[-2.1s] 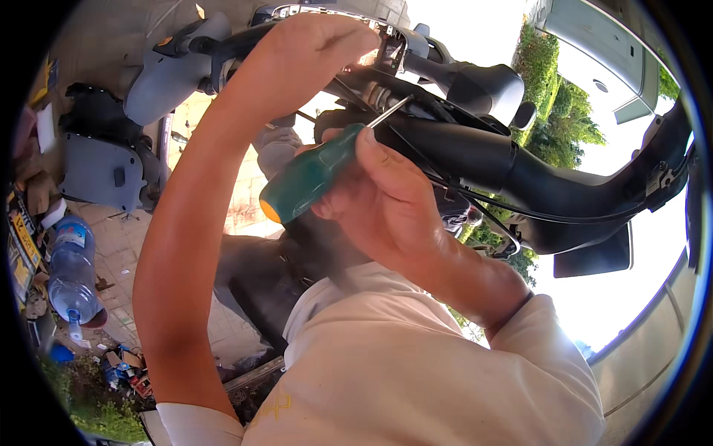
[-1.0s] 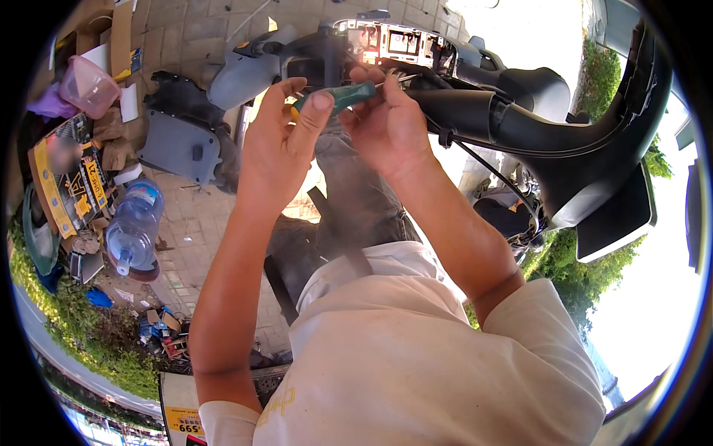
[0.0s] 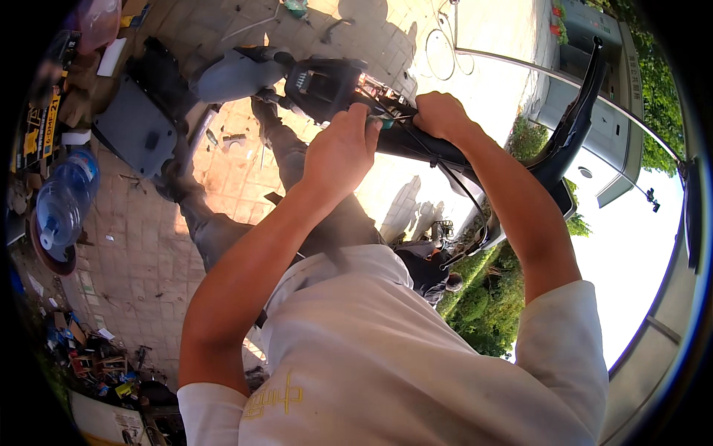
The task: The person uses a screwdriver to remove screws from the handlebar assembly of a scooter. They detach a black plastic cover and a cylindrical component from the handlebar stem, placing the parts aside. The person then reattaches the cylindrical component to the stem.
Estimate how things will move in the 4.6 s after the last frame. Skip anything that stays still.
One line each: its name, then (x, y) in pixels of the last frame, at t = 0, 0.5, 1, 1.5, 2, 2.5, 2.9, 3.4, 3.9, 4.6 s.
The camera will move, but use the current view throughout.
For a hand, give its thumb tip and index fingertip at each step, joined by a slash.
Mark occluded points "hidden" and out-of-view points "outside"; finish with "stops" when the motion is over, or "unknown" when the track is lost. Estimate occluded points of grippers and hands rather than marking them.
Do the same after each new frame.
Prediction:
green screwdriver with yellow end cap: (382, 120) (385, 114) (391, 110) (395, 108) (399, 107) (384, 94) (372, 84) (359, 74) hidden hidden
left hand: (377, 122)/(364, 118) (390, 112)/(385, 100) (391, 113)/(386, 96) (397, 110)/(393, 99) (404, 101)/(395, 90) (390, 107)/(379, 97) (383, 112)/(381, 100) (409, 115)/(382, 117) (262, 121)/(259, 128) (218, 184)/(223, 190)
right hand: (420, 118)/(426, 114) (422, 115)/(429, 112) (427, 117)/(432, 112) (425, 115)/(433, 113) (425, 112)/(436, 112) (426, 110)/(436, 109) (425, 110)/(435, 110) (423, 112)/(436, 110) (421, 120)/(429, 118) (259, 28)/(266, 27)

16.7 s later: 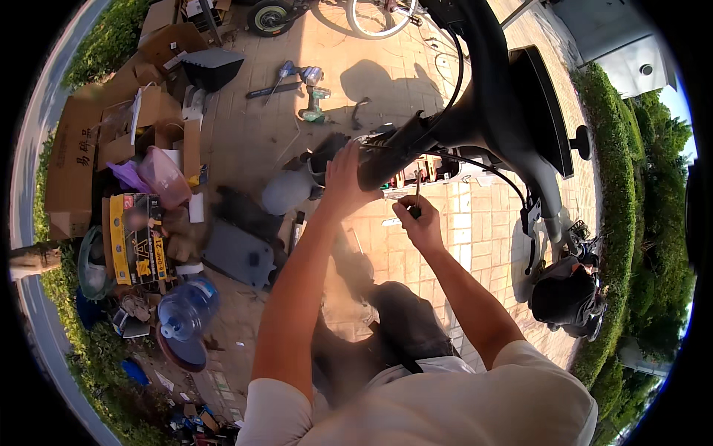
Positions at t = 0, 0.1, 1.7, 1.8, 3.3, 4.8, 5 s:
long green-handled screwdriver: (417, 197) (414, 196) (363, 149) (361, 148) (442, 128) (392, 137) (388, 138)
black cylindrical handlebar stem cover: (384, 159) (386, 157) (388, 115) (388, 115) (389, 123) (386, 104) (387, 103)
left hand: (375, 198)/(354, 150) (377, 189)/(358, 140) (352, 153)/(341, 138) (355, 150)/(341, 130) (402, 143)/(399, 105) (391, 121)/(386, 103) (385, 113)/(384, 98)
right hand: (397, 211)/(401, 210) (395, 201)/(400, 196) (355, 158)/(359, 145) (354, 157)/(359, 144) (429, 131)/(442, 92) (370, 150)/(386, 121) (365, 150)/(386, 122)

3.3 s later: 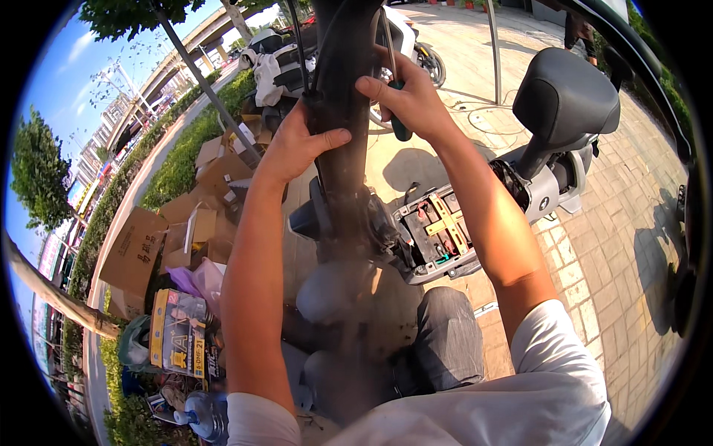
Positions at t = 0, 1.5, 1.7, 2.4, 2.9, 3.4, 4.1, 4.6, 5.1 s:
long green-handled screwdriver: (396, 87) (370, 152) (363, 155) (364, 160) (402, 74) (372, 72) (377, 63) (380, 64) (375, 78)
left hand: (350, 131)/(335, 98) (333, 117)/(339, 114) (323, 114)/(338, 113) (302, 84)/(342, 88) (310, 67)/(347, 76) (306, 62)/(349, 72) (301, 46)/(357, 62) (299, 51)/(353, 63) (321, 80)/(362, 98)
right hand: (355, 84)/(368, 54) (337, 173)/(359, 139) (330, 175)/(356, 139) (335, 172)/(356, 137) (368, 75)/(377, 54) (334, 89)/(357, 53) (354, 62)/(353, 68) (352, 72)/(354, 63) (339, 102)/(365, 68)

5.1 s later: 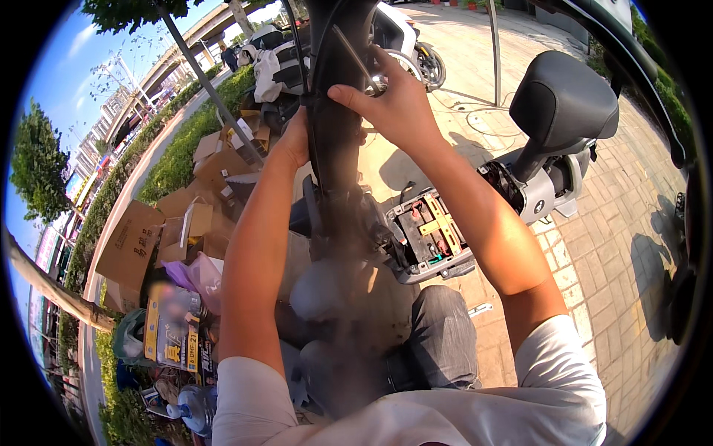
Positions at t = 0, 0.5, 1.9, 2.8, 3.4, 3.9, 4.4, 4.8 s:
long green-handled screwdriver: (369, 78) (359, 124) (361, 159) (377, 110) (379, 101) (383, 104) (384, 105) (379, 100)
black cylindrical handlebar stem cover: (335, 132) (340, 119) (346, 141) (350, 138) (356, 134) (352, 138) stops
left hand: (317, 79)/(357, 97) (312, 98)/(347, 106) (306, 126)/(336, 130) (319, 89)/(360, 102) (326, 120)/(353, 140) (320, 70)/(358, 86) (318, 41)/(362, 52) (317, 29)/(372, 49)
right hand: (332, 101)/(360, 68) (326, 140)/(356, 117) (335, 172)/(362, 144) (336, 122)/(367, 105) (340, 103)/(373, 111) (342, 105)/(373, 109) stops

